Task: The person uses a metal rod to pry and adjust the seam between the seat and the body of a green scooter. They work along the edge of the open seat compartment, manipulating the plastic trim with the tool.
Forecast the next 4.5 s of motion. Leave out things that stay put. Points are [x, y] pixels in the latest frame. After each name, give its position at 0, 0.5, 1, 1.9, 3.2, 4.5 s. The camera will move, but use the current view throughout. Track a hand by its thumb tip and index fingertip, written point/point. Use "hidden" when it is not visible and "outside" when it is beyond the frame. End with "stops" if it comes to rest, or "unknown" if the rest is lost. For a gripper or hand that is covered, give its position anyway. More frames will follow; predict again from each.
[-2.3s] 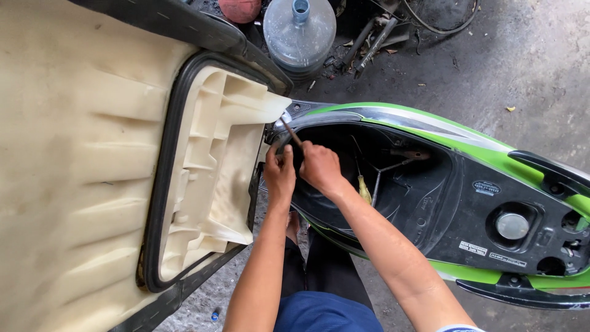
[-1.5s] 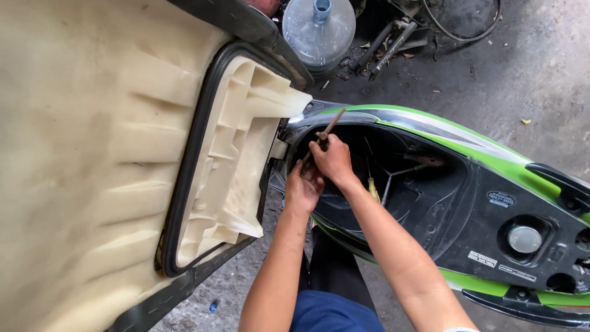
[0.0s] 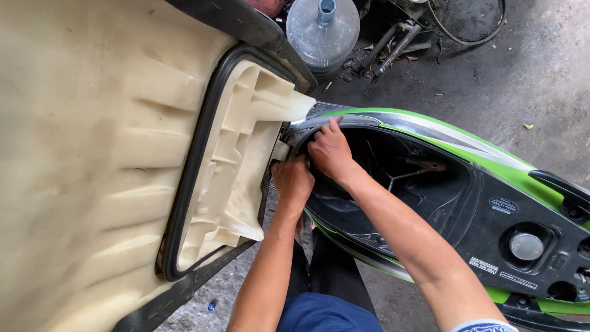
left hand: [305, 163]/[304, 155] [310, 176]/[307, 162] [306, 161]/[306, 168] [302, 144]/[295, 141] [296, 143]/[292, 142] [305, 131]/[301, 132]
right hand: [314, 149]/[314, 147] [314, 155]/[316, 139] [308, 144]/[317, 134] [326, 162]/[323, 148] [312, 156]/[309, 139] [331, 154]/[328, 143]

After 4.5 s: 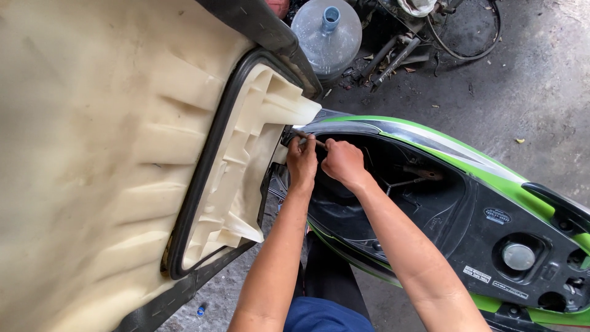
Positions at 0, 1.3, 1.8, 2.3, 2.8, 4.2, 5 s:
left hand: [308, 135]/[303, 136] [301, 151]/[308, 155] [296, 145]/[292, 151] [293, 154]/[297, 160] [304, 168]/[301, 165] [299, 159]/[278, 150] [316, 168]/[301, 160]
right hand: [331, 159]/[330, 148] [326, 143]/[320, 133] [321, 152]/[322, 145] [329, 141]/[325, 135] [324, 155]/[321, 144] [319, 143]/[315, 139] [325, 151]/[322, 140]

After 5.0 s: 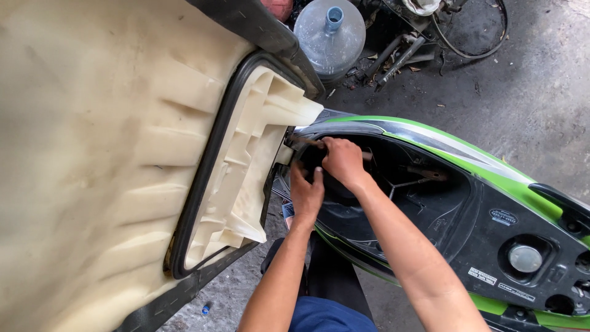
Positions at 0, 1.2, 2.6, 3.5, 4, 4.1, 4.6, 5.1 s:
left hand: [319, 170]/[304, 161] [316, 159]/[307, 136] [324, 174]/[320, 161] [328, 177]/[324, 172] [317, 178]/[308, 166] [315, 174]/[311, 167] [317, 181]/[305, 167] [312, 170]/[309, 165]
right hand: [328, 152]/[325, 142] [332, 151]/[324, 141] [322, 152]/[336, 136] [323, 150]/[329, 141] [329, 151]/[326, 152] [323, 151]/[321, 152] [325, 159]/[327, 147] [325, 149]/[323, 132]

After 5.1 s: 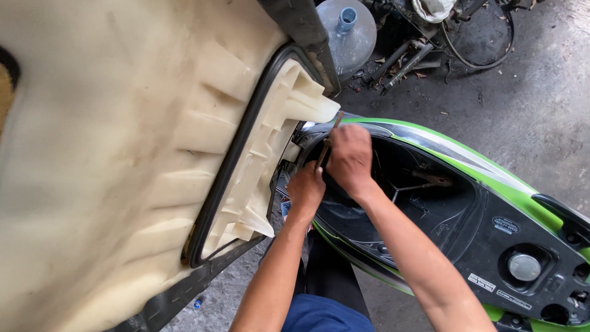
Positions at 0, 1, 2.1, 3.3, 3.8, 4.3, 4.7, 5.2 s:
rusty metal T-handle wrench: [327, 145] [334, 147] [334, 150] [340, 144] [331, 141] [337, 148] [339, 132] [344, 143]
left hand: [319, 168]/[316, 163] [326, 172]/[318, 154] [323, 167]/[322, 155] [324, 155]/[318, 134] [320, 157]/[319, 140] [334, 177]/[329, 173] [323, 161]/[323, 155] [326, 162]/[325, 152]
right hand: [334, 148]/[334, 131] [327, 154]/[336, 140] [331, 155]/[335, 141] [339, 148]/[344, 139] [333, 146]/[332, 148] [333, 155]/[337, 139] [337, 146]/[331, 131] [345, 151]/[345, 138]

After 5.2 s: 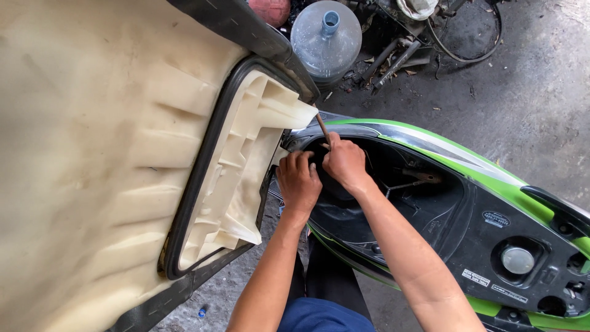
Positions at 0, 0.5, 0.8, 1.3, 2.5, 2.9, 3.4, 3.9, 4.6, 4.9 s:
rusty metal T-handle wrench: [331, 146] [319, 140] [328, 147] [327, 134] [319, 146] [327, 150] [326, 143] [328, 154] [317, 152] [311, 142]
left hand: [313, 166]/[311, 156] [310, 160]/[310, 152] [321, 172]/[318, 167] [310, 164]/[310, 156] [314, 168]/[312, 163] [308, 164]/[306, 150] [315, 171]/[317, 168] [308, 153]/[311, 140] [312, 172]/[306, 170] [306, 168]/[303, 172]
right hand: [332, 154]/[332, 141] [325, 146]/[323, 142] [317, 150]/[329, 142] [319, 149]/[320, 144] [324, 148]/[334, 128] [322, 158]/[314, 150] [314, 150]/[327, 139] [326, 156]/[326, 154] [319, 161]/[317, 149] [307, 151]/[307, 144]

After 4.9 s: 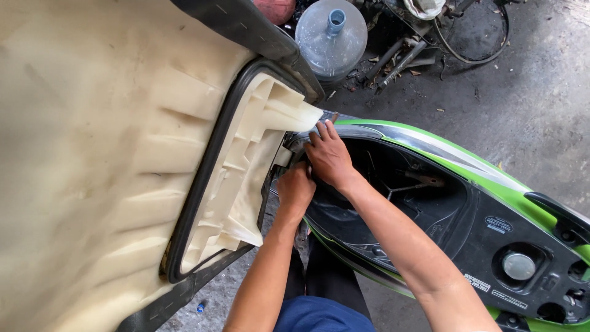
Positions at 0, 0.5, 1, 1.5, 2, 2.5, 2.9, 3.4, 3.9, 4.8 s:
rusty metal T-handle wrench: [315, 142] [316, 156] [325, 141] [327, 144] [319, 159] [352, 150] [352, 162] [334, 178] [326, 189] [306, 191]
left hand: [309, 168]/[306, 171] [304, 168]/[301, 158] [315, 173]/[316, 173] [311, 168]/[310, 170] [319, 177]/[322, 172] [307, 195]/[297, 185] [306, 203]/[304, 193] [306, 211]/[299, 215] [306, 211]/[300, 215] [302, 217]/[302, 218]
right hand: [311, 151]/[311, 144] [316, 162]/[314, 154] [313, 154]/[331, 147] [316, 158]/[314, 151] [316, 158]/[320, 143] [348, 158]/[341, 151] [348, 172]/[340, 165] [332, 189]/[327, 183] [324, 201]/[318, 195] [306, 201]/[305, 197]

